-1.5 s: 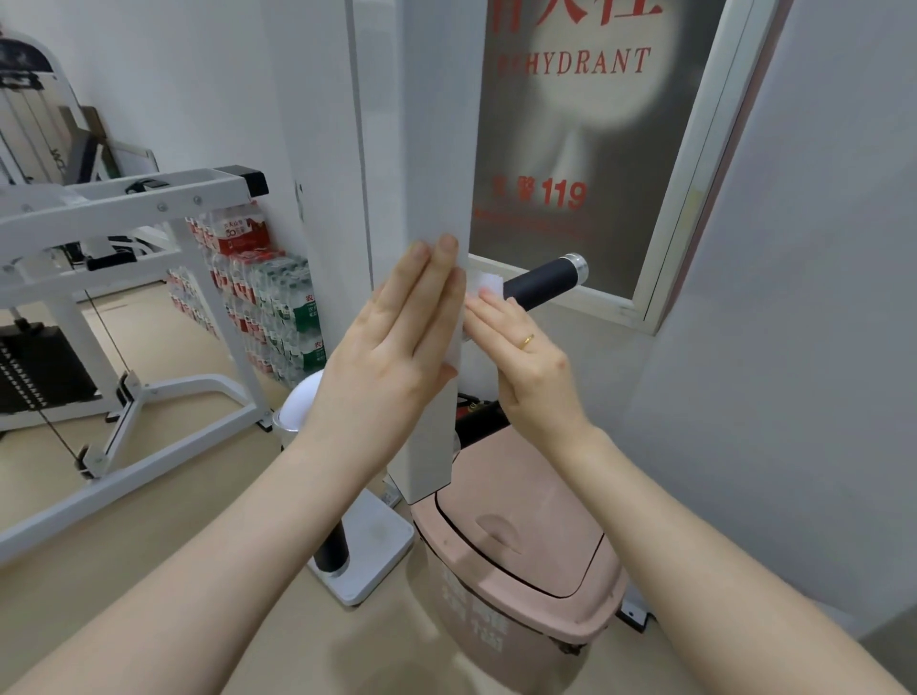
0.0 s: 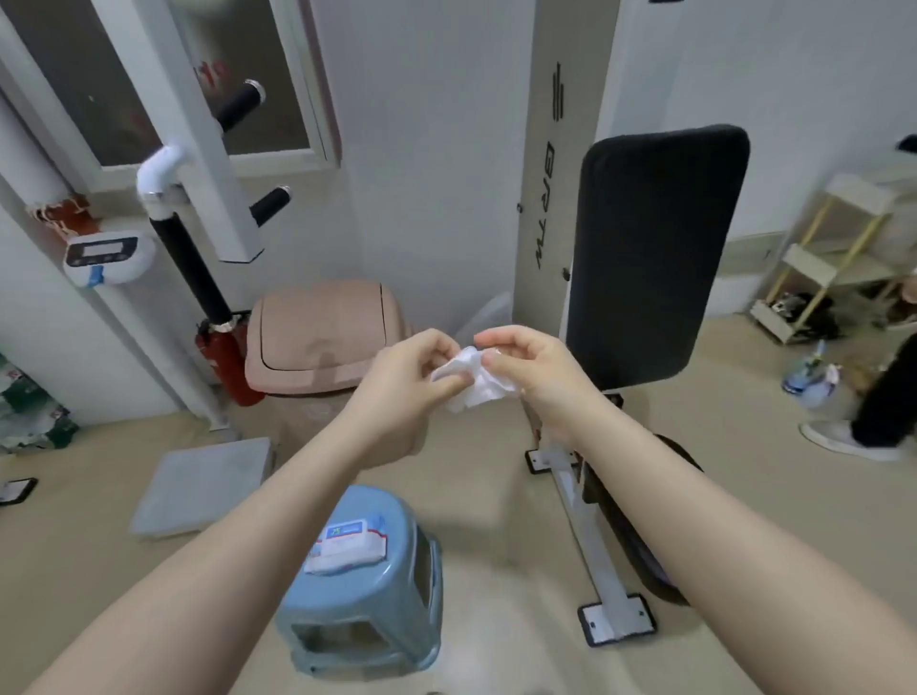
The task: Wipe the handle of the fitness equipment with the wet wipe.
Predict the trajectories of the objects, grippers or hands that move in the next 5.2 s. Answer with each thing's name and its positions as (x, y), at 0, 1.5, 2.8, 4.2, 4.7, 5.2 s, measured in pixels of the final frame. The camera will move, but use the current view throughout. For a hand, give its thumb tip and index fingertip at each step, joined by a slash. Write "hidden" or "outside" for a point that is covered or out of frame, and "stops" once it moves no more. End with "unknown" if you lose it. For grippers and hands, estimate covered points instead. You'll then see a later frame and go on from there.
white wet wipe: (474, 378) outside outside outside outside outside
left hand: (469, 374)/(465, 368) outside outside outside outside outside
right hand: (484, 360)/(471, 344) outside outside outside outside outside

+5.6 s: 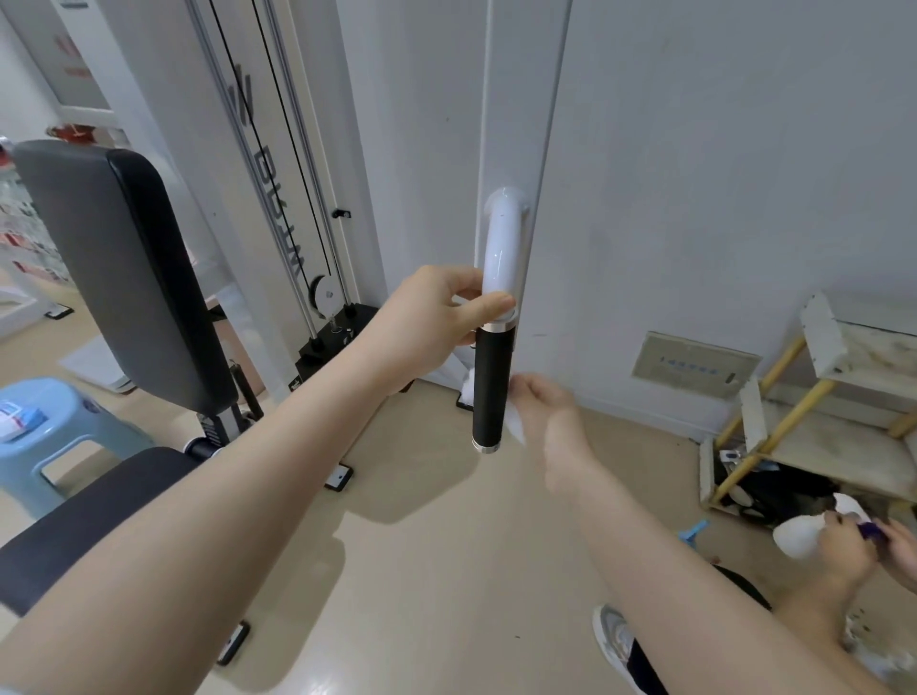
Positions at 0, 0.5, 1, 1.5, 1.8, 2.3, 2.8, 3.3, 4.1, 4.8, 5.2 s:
white wet wipe: (510, 413) (508, 397) (473, 362) (478, 419) (489, 407) (511, 384) (466, 405) (443, 399) (458, 397) (510, 325) (487, 365)
left hand: (510, 295)/(517, 305) (508, 295)/(516, 297) (510, 295)/(508, 304) (525, 292)/(529, 306) (532, 295)/(536, 303) (508, 294)/(515, 298) (506, 292)/(514, 291) (505, 290)/(512, 297) (510, 291)/(521, 300) (489, 288)/(500, 294) (475, 291)/(490, 289)
right hand: (500, 382)/(481, 396) (493, 372)/(478, 357) (493, 364)/(475, 353) (534, 423)/(514, 420) (523, 411)/(506, 415) (509, 370)/(496, 372) (483, 401)/(462, 416) (487, 411)/(462, 410) (508, 406)/(493, 389) (506, 355)/(491, 354) (475, 347)/(458, 348)

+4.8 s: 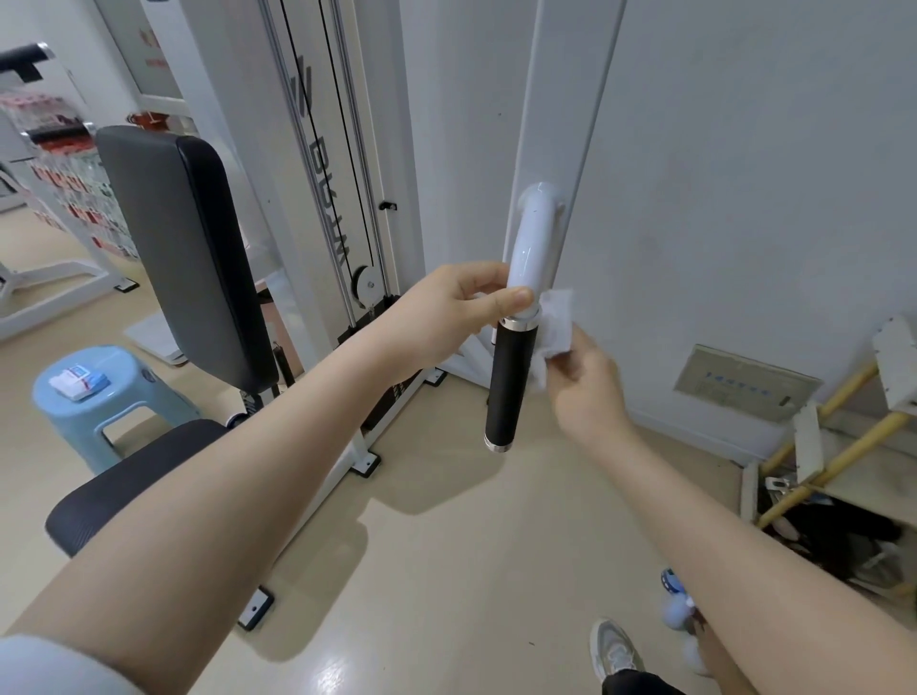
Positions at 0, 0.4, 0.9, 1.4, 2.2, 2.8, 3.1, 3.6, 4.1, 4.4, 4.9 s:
white wet wipe: (552, 330) (524, 369) (498, 336) (470, 301) (395, 185) (373, 197) (377, 197) (396, 207) (396, 176) (387, 200) (390, 202)
left hand: (533, 290)/(545, 297) (518, 293)/(535, 292) (530, 297)/(547, 300) (500, 210)/(467, 70) (385, 155)/(399, 95) (384, 144)/(390, 99) (383, 131)/(394, 99) (387, 122)/(396, 111) (386, 122)/(394, 113) (389, 122)/(394, 112) (376, 137)/(396, 104)
right hand: (545, 360)/(530, 358) (513, 350)/(495, 349) (523, 316)/(494, 321) (456, 314)/(454, 319) (407, 195)/(387, 185) (394, 216)/(371, 189) (402, 217)/(377, 199) (390, 251)/(358, 229) (385, 204)/(389, 185) (388, 201)/(382, 213) (375, 198)/(371, 216)

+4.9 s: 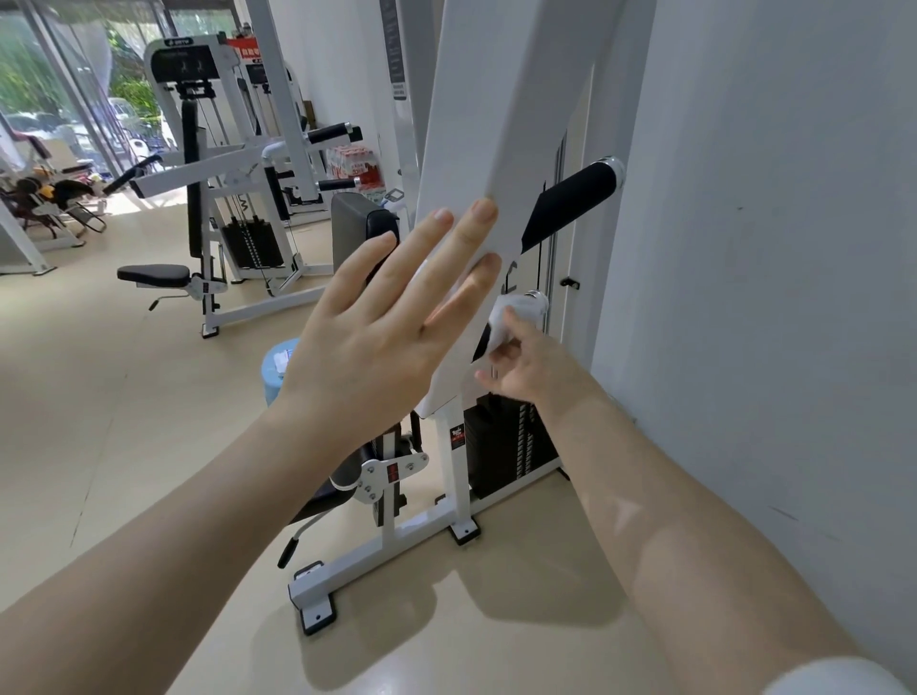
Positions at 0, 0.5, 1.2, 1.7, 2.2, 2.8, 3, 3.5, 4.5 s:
white wet wipe: (514, 317) (507, 322) (512, 324) (529, 334) (585, 223) (582, 201) (564, 199) (626, 185) (599, 250)
left hand: (444, 285)/(486, 248) (456, 297)/(484, 265) (458, 305)/(486, 269) (469, 317)/(507, 281) (457, 318)/(501, 264) (460, 318)/(498, 259) (455, 317)/(492, 259) (454, 322)/(494, 261) (462, 325)/(498, 263)
right hand: (497, 310)/(489, 326) (485, 331)/(479, 339) (491, 373)/(478, 359) (542, 331)/(525, 333) (612, 236)/(602, 203) (597, 232)/(588, 189) (567, 223)/(566, 194) (612, 199)/(611, 176) (591, 273)/(583, 242)

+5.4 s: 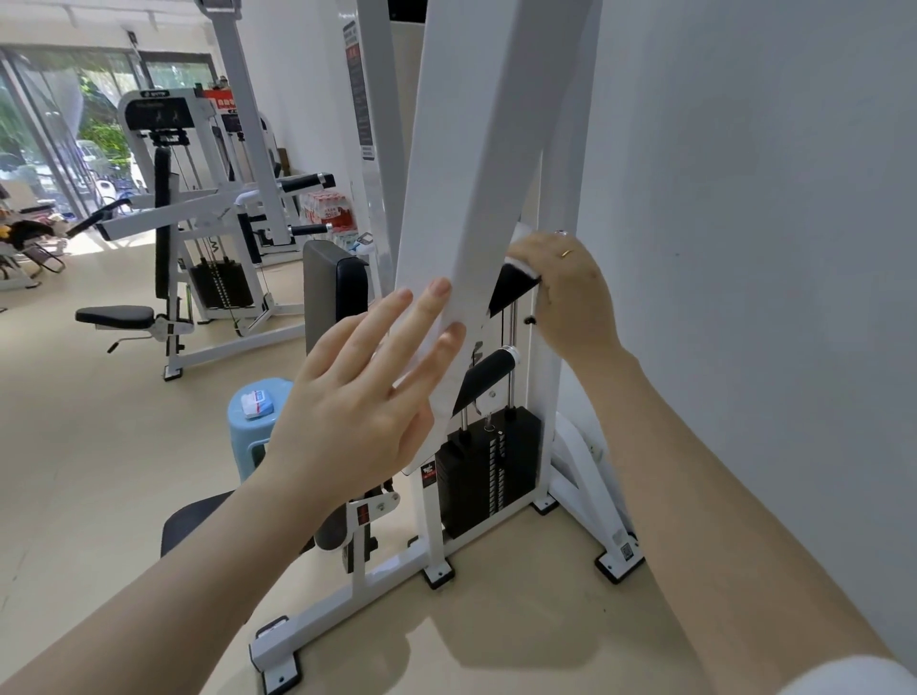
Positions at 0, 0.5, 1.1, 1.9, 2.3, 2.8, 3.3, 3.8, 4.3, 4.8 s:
white wet wipe: (520, 251) (516, 238) (550, 290) (617, 393) (469, 523) outside outside outside outside outside
left hand: (417, 369)/(447, 317) (414, 367)/(442, 313) (422, 375)/(450, 322) (499, 492)/(562, 448) (382, 677)/(400, 526) outside outside outside outside outside
right hand: (542, 267)/(509, 256) (534, 298)/(491, 269) (515, 291)/(485, 310) (600, 401)/(608, 357) (474, 570)/(449, 469) outside outside outside outside outside

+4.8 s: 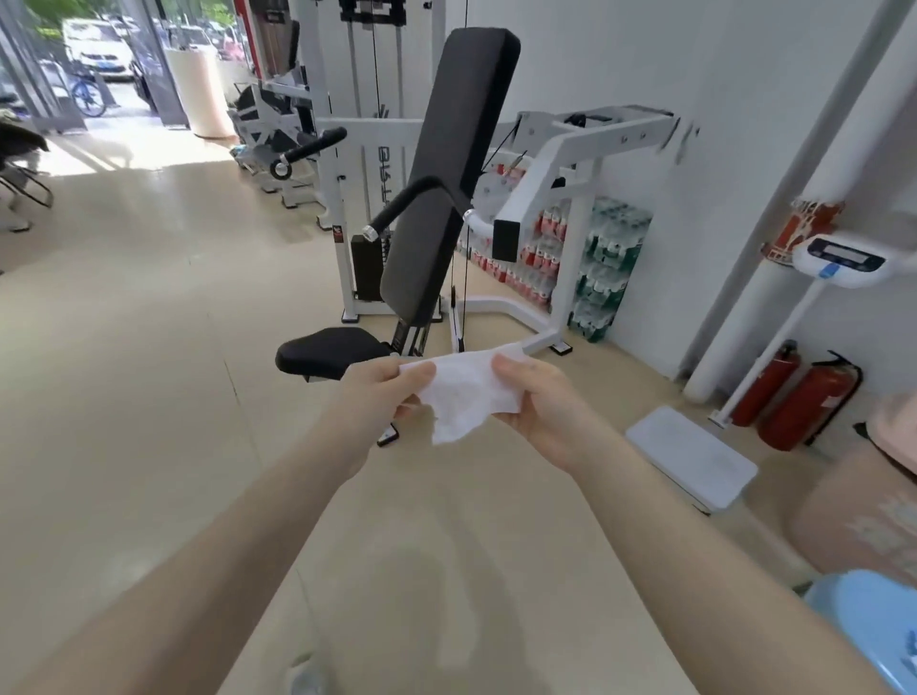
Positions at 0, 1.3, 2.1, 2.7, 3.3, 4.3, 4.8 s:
white wet wipe: (466, 390) (449, 195) (455, 203) (438, 184) (417, 190) (407, 196) (404, 202)
left hand: (427, 365)/(438, 383) (426, 179)/(429, 174) (428, 178)/(430, 177) (414, 183)/(433, 175) (406, 185)/(412, 188) stops
right hand: (493, 362)/(473, 363) (427, 197)/(448, 208) (454, 194)/(467, 196) (442, 189)/(446, 181) (420, 204)/(412, 188) (413, 182)/(426, 197) (405, 185)/(412, 201)

